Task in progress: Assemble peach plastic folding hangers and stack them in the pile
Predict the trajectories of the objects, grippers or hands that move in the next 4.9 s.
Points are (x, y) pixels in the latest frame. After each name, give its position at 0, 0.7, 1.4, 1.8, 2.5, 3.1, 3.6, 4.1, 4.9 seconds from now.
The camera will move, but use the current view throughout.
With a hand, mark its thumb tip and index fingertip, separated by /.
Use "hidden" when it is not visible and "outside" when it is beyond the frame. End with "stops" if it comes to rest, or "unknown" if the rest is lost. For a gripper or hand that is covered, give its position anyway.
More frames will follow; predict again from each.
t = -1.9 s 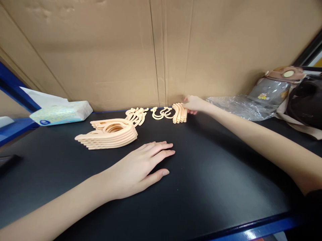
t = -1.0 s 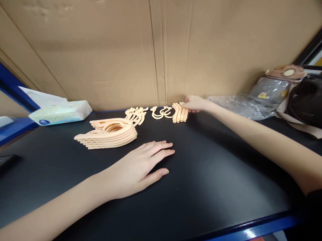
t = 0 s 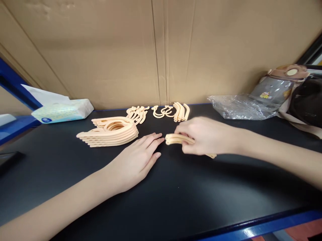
peach curved hanger arm: (184, 141) (177, 159) (185, 167) (183, 164) (181, 163) (181, 163) (181, 163) stops
peach curved hanger arm: (183, 137) (175, 155) (183, 160) (180, 158) (178, 157) stops
peach hanger hook: (166, 114) (166, 114) (166, 114) (166, 114) (165, 113) (165, 116) (161, 128) (160, 137) (159, 146)
peach hanger hook: (154, 114) (154, 114) (154, 114) (154, 114) (154, 114) (153, 118) (150, 123) stops
peach hanger hook: (162, 112) (162, 112) (162, 112) (162, 112) (162, 112) (160, 117) (154, 112) stops
left hand: (161, 154)/(164, 141) (165, 166)/(162, 158) (163, 166)/(159, 160) (163, 164)/(162, 160) (160, 165)/(158, 161) (161, 166)/(158, 162) (162, 166)/(158, 162) (164, 170)/(155, 165) (160, 154)/(162, 153)
right hand: (185, 145)/(188, 144) (176, 160)/(171, 158) (175, 145)/(175, 141) (175, 144)/(174, 140) (168, 113)/(169, 113) (169, 118)/(170, 120) (171, 132)/(171, 133) (172, 145)/(172, 148) (163, 120)/(166, 117)

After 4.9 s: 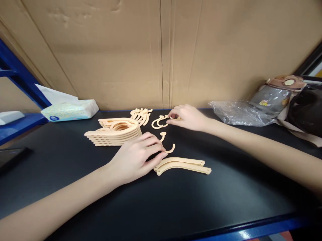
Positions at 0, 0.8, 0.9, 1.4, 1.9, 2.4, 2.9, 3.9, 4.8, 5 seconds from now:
peach hanger hook: (153, 125) (157, 114) (156, 114) (154, 116) stops
peach hanger hook: (171, 116) (171, 117) (171, 117) (171, 117) (170, 117) (168, 117) (163, 114) stops
left hand: (165, 154)/(166, 154) (163, 153)/(164, 153) (164, 152)/(165, 153) (163, 153)/(164, 154) (163, 153)/(164, 154) (163, 153)/(165, 154) (163, 152)/(165, 153) (163, 153)/(165, 154) (154, 117)/(148, 117) (154, 116)/(144, 119)
right hand: (167, 122)/(169, 119) (158, 117)/(158, 112) (158, 114)/(162, 113) (167, 116)/(169, 113) (166, 116)/(168, 113) (168, 121)/(170, 117) (164, 118)/(168, 118) (182, 127)/(181, 129) (191, 138)/(186, 137) (192, 137)/(186, 137)

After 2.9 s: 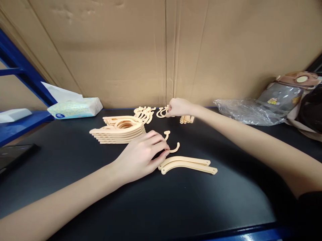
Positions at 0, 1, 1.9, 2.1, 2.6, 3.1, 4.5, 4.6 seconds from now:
peach S-shaped hanger piece: (151, 116) (151, 116) (151, 116) (151, 116) (152, 114) (151, 107) (181, 134) (181, 134)
left hand: (168, 151)/(170, 152) (168, 151)/(170, 152) (159, 115)/(152, 115) (159, 114)/(148, 117) (156, 117)/(151, 114) (158, 110)/(148, 108) (177, 133)/(179, 134) (177, 133)/(179, 134)
right hand: (168, 116)/(172, 116) (187, 125)/(186, 127) (196, 136)/(190, 136) (197, 136)/(191, 136) (198, 135)/(191, 136) (197, 136)/(191, 136) (196, 131)/(193, 135) (196, 131)/(194, 134)

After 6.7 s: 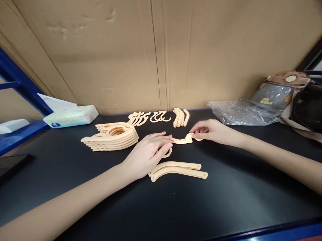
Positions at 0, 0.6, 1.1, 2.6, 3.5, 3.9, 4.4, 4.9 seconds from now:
peach hanger hook: (164, 156) (164, 156) (164, 155) (170, 138) (175, 140) (175, 140) (175, 139) (179, 138)
left hand: (170, 144)/(175, 144) (163, 141)/(167, 141) (164, 156)/(165, 152) (160, 137)/(163, 138) (172, 144)/(173, 143) (171, 150)/(172, 143) (168, 149)/(170, 144) (166, 147)/(170, 141)
right hand: (192, 136)/(190, 136) (191, 136)/(190, 135) (192, 130)/(193, 136) (184, 151)/(178, 143) (188, 147)/(182, 144) (187, 149)/(181, 147) (186, 150)/(180, 148) (181, 160)/(177, 144)

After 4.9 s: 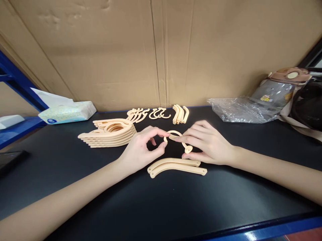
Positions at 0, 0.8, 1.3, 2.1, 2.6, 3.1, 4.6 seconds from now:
peach curved hanger arm: (178, 167) (178, 167) (179, 168) (180, 157) (168, 160) (141, 159) (160, 152)
peach hanger hook: (179, 135) (182, 130) (184, 127) (184, 131) (183, 132) (182, 133) (180, 137)
left hand: (166, 143)/(169, 138) (157, 136)/(152, 148) (163, 173)/(155, 177) (158, 148)/(155, 149) (155, 134)/(159, 136) (158, 135)/(161, 148) (167, 153)/(160, 158)
right hand: (181, 156)/(176, 141) (181, 153)/(177, 138) (184, 140)/(181, 136) (180, 147)/(183, 147) (181, 148)/(183, 148) (180, 150)/(183, 150) (177, 152)/(178, 155)

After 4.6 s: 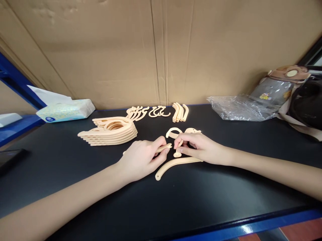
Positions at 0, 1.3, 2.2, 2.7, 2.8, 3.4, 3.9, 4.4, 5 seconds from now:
peach curved hanger arm: (160, 149) (164, 154) (167, 151) stops
peach hanger hook: (180, 135) (185, 131) (186, 131) (187, 131) (187, 131) (190, 131) (191, 132) (190, 134) (190, 135)
left hand: (167, 151)/(160, 155) (169, 157)/(169, 155) (169, 154)/(169, 151) (172, 154)/(170, 151) (172, 155)/(170, 151) (172, 154)/(170, 151) (172, 153)/(165, 154) (170, 153)/(161, 158) (170, 155)/(160, 161)
right hand: (177, 149)/(178, 153) (182, 144)/(177, 141) (180, 142)/(177, 143) (180, 143)/(178, 145) (179, 143)/(178, 145) (180, 142)/(180, 146) (179, 142)/(180, 147) (178, 144)/(180, 148) (179, 145)/(180, 149)

